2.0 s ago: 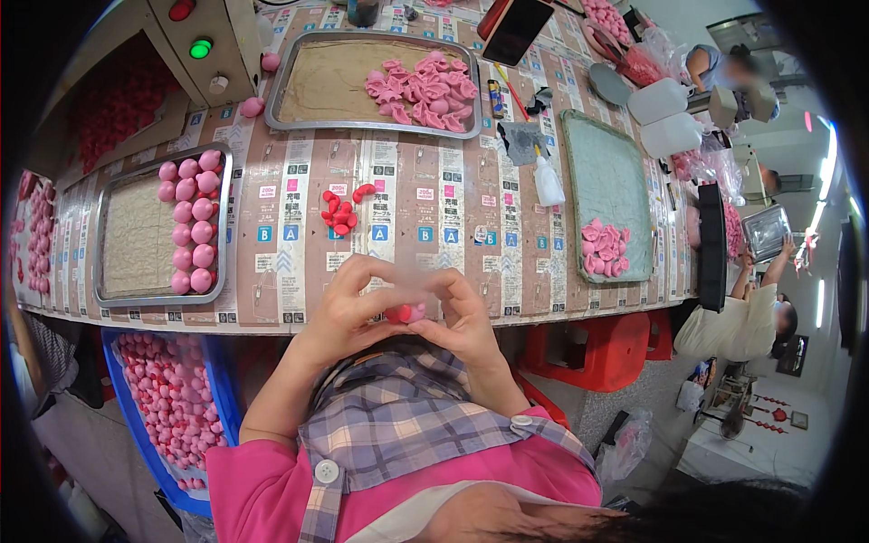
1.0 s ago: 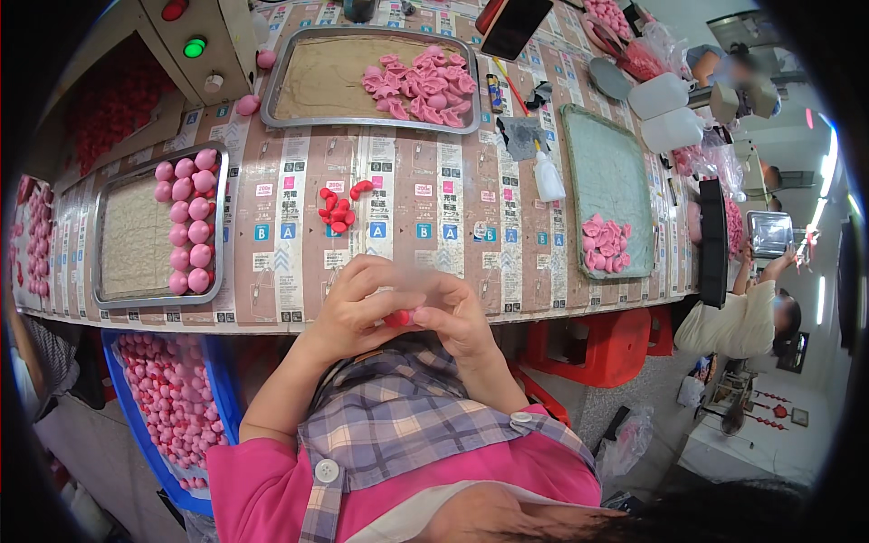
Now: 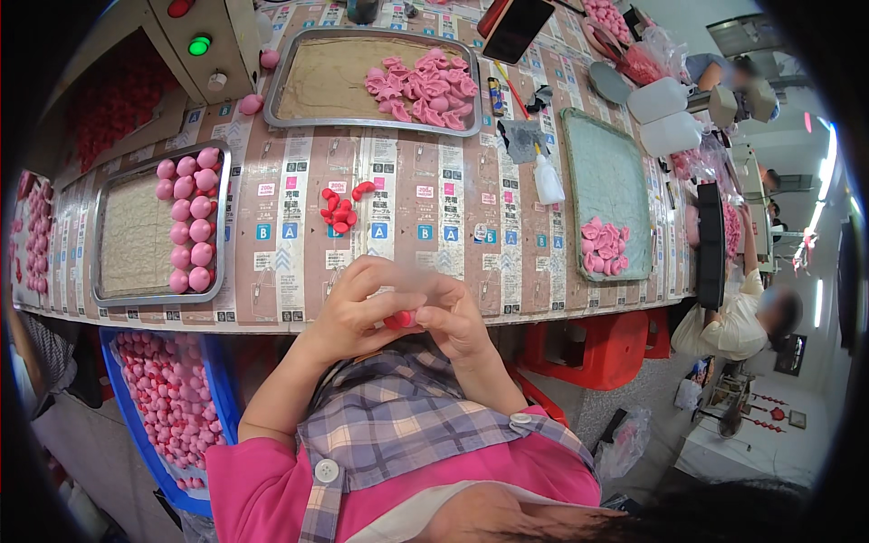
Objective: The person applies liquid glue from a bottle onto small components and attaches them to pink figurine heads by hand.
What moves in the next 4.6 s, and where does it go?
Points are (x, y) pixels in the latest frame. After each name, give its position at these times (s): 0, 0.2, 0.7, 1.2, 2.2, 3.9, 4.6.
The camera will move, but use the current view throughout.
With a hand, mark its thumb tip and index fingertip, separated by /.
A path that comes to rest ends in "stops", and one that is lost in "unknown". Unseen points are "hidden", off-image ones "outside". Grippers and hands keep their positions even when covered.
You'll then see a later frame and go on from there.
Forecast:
pink figurine head with red trim: (402, 316) (402, 317) (401, 316) (411, 297) (156, 214) (162, 210) (162, 210)
hollow pink figurine shell: hidden hidden hidden hidden hidden (371, 78) (400, 230)
right hand: (416, 311)/(412, 291) (417, 310)/(413, 290) (416, 312)/(414, 289) (424, 308)/(409, 277) (444, 265)/(428, 248) (406, 239)/(410, 220) (411, 249)/(419, 220)

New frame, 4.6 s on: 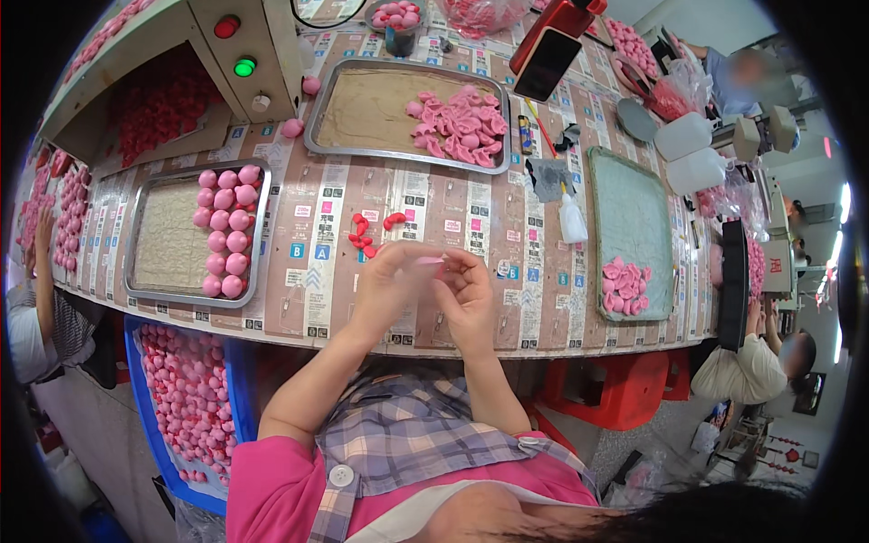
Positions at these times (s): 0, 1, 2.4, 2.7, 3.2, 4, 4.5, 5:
hollow pink figurine shell: (426, 261) (418, 292) (416, 308) (422, 306) (418, 283) (424, 298) (432, 307) (432, 308)
small curved red piece: (443, 265) (429, 300) (423, 315) (425, 315) (417, 296) (422, 314) (429, 322) (428, 323)
white glue bottle with yellow nozzle: (572, 221) (572, 221) (572, 221) (572, 221) (572, 221) (585, 254) (518, 345) (484, 343)
left hand: (431, 267)/(433, 247) (416, 297)/(417, 284) (419, 314)/(416, 308) (420, 301)/(422, 307) (424, 300)/(422, 265) (431, 322)/(431, 277) (436, 328)/(435, 288) (437, 331)/(439, 291)
right hand: (436, 279)/(446, 252) (432, 307)/(439, 279) (427, 322)/(432, 300) (431, 318)/(438, 303) (449, 305)/(454, 283) (583, 258)/(590, 246) (490, 366)/(535, 324) (455, 356)/(495, 320)

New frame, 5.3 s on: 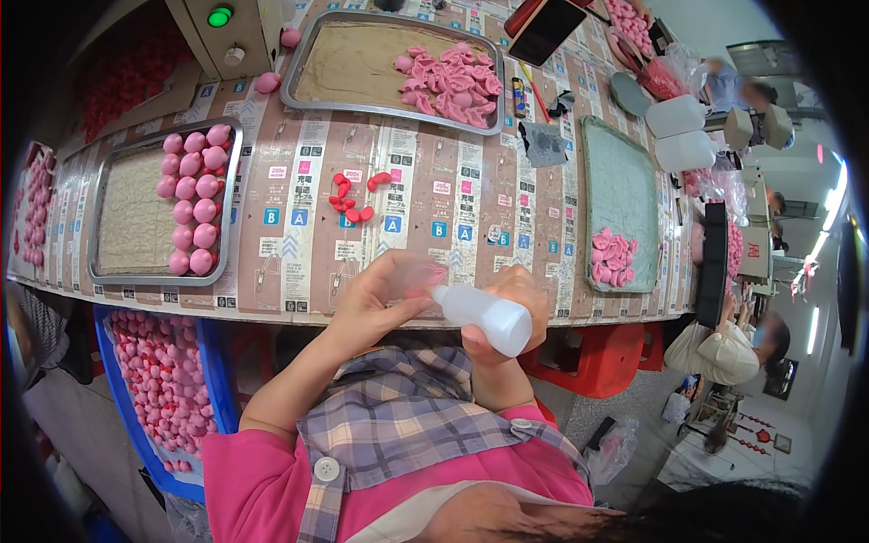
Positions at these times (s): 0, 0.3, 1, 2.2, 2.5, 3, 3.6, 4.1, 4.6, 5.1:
hollow pink figurine shell: (422, 276) (421, 275) (422, 278) (418, 275) (415, 274) (403, 261) (379, 247) (396, 253) (402, 264) (408, 275)
small curved red piece: (418, 292) (417, 291) (420, 293) (415, 292) (412, 290) (403, 277) (382, 263) (395, 268) (393, 278) (400, 287)
white glue bottle with yellow nozzle: (483, 316) (487, 319) (496, 301) (505, 308) (497, 315) (582, 208) (558, 191) stops
domed pink figurine half: hidden hidden hidden hidden hidden hidden hidden (586, 230) (464, 247) (462, 248)
left hand: (426, 300)/(429, 257) (425, 300)/(425, 257) (430, 300)/(427, 261) (427, 301)/(416, 258) (426, 300)/(414, 256) (411, 288)/(401, 247) (389, 271)/(379, 228) (400, 274)/(392, 234) (404, 288)/(402, 242) (411, 299)/(412, 259)
right hand: (447, 329)/(490, 291) (457, 332)/(497, 295) (465, 309)/(508, 279) (473, 316)/(516, 287) (463, 323)/(508, 295) (576, 214)/(587, 212) (625, 221)/(635, 214) (584, 233)/(581, 220) (470, 260)/(484, 239) (461, 257)/(474, 238)

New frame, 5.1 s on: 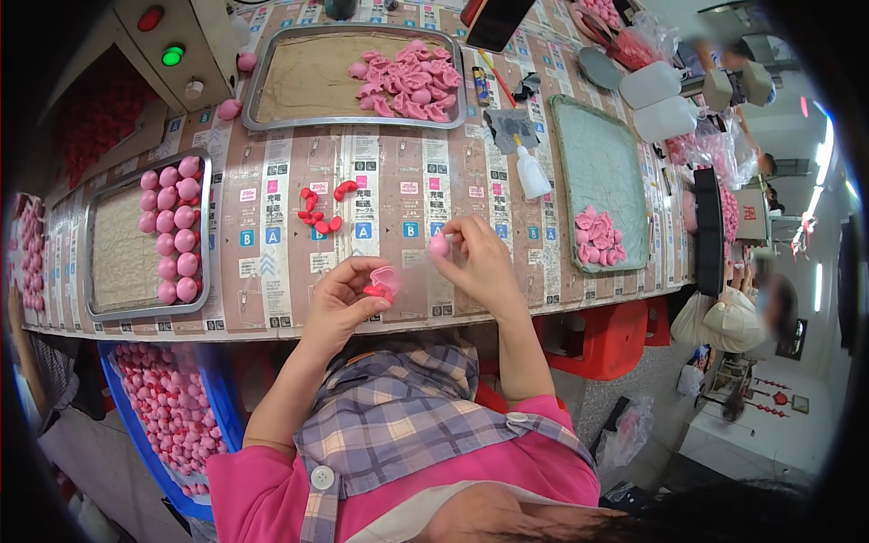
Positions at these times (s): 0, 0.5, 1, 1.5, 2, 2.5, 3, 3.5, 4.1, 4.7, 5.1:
hollow pink figurine shell: (384, 280) (400, 295) (372, 269) (335, 250) (335, 254) (348, 260) (376, 272) (395, 290) (398, 286) (386, 299) (380, 294)
small curved red piece: (377, 292) (387, 298) (359, 278) (323, 264) (323, 266) (336, 272) (360, 280) (382, 290) (382, 288) hidden hidden
domed pink figurine half: (439, 246) (409, 299) (405, 280) (406, 253) stops
domed pink figurine half: hidden hidden hidden hidden (602, 222) (462, 247) (460, 245) (404, 296) (404, 282) (389, 295) (383, 290)
left hand: (389, 303)/(386, 262) (398, 315)/(400, 276) (366, 286)/(370, 252) (325, 270)/(332, 232) (326, 271)/(330, 236) (341, 278)/(345, 241) (365, 288)/(373, 252) (386, 304)/(394, 274) (398, 302)/(395, 268) (376, 307)/(388, 273) (360, 292)/(387, 263)
right hand: (438, 255)/(450, 234) (412, 313)/(414, 275) (416, 286)/(422, 259) (575, 219)/(585, 208) (590, 226)/(599, 217) (471, 261)/(472, 238) (455, 261)/(470, 238) (409, 309)/(404, 272) (408, 304)/(407, 266) (379, 322)/(391, 276) (367, 320)/(391, 278)

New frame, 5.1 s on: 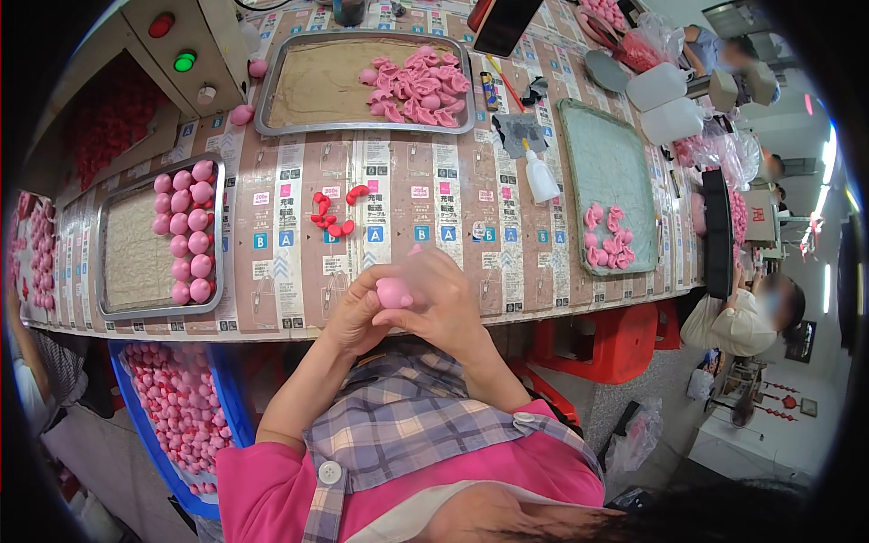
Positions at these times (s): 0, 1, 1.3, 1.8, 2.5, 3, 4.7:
hollow pink figurine shell: (391, 296) (405, 308) (400, 311) (399, 315) (403, 315) (404, 315) (407, 295)
domed pink figurine half: (394, 292) (407, 305) (404, 309) (401, 312) (410, 316) (409, 315) (407, 297)
left hand: (371, 294)/(397, 266) (397, 321)/(406, 290) (392, 316)/(403, 272) (386, 318)/(407, 277) (417, 323)/(420, 276) (418, 327)/(425, 280) (403, 313)/(410, 272)
right hand: (378, 322)/(402, 281) (400, 332)/(393, 283) (396, 341)/(390, 291) (393, 338)/(391, 294) (405, 330)/(403, 307) (404, 332)/(403, 312) (412, 314)/(419, 277)

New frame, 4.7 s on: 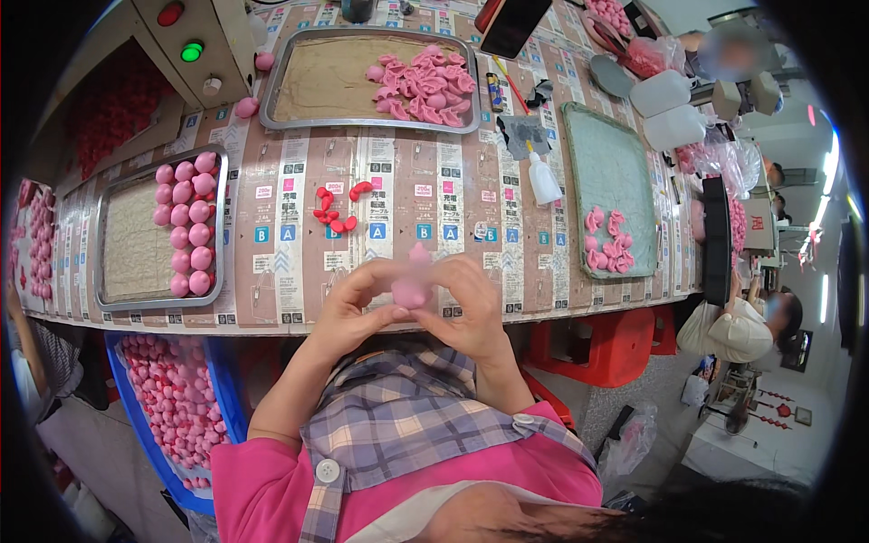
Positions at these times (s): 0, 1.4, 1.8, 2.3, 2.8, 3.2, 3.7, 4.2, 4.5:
hollow pink figurine shell: (409, 292) (444, 272) (425, 279) (419, 292) stops
small curved red piece: hidden (448, 286) (440, 290) (430, 295) (433, 294) (433, 294) (433, 294) (432, 293) (428, 286)
domed pink figurine half: (409, 295) (441, 267) (423, 277) (412, 295) (415, 296) (414, 296) (414, 295) (413, 294) (410, 289)
left hand: (404, 310)/(412, 269) (365, 260)/(381, 258) (387, 272)/(388, 241) (411, 313)/(418, 280) (417, 313)/(414, 287) (418, 312)/(416, 288) (419, 312)/(416, 288) (417, 311)/(414, 286) (411, 304)/(409, 274)
right hand: (413, 311)/(421, 275) (470, 253)/(437, 244) (448, 264)/(427, 254) (411, 311)/(413, 278) (417, 305)/(413, 282) (419, 305)/(413, 281) (419, 305)/(412, 281) (419, 305)/(412, 279) (414, 300)/(414, 261)

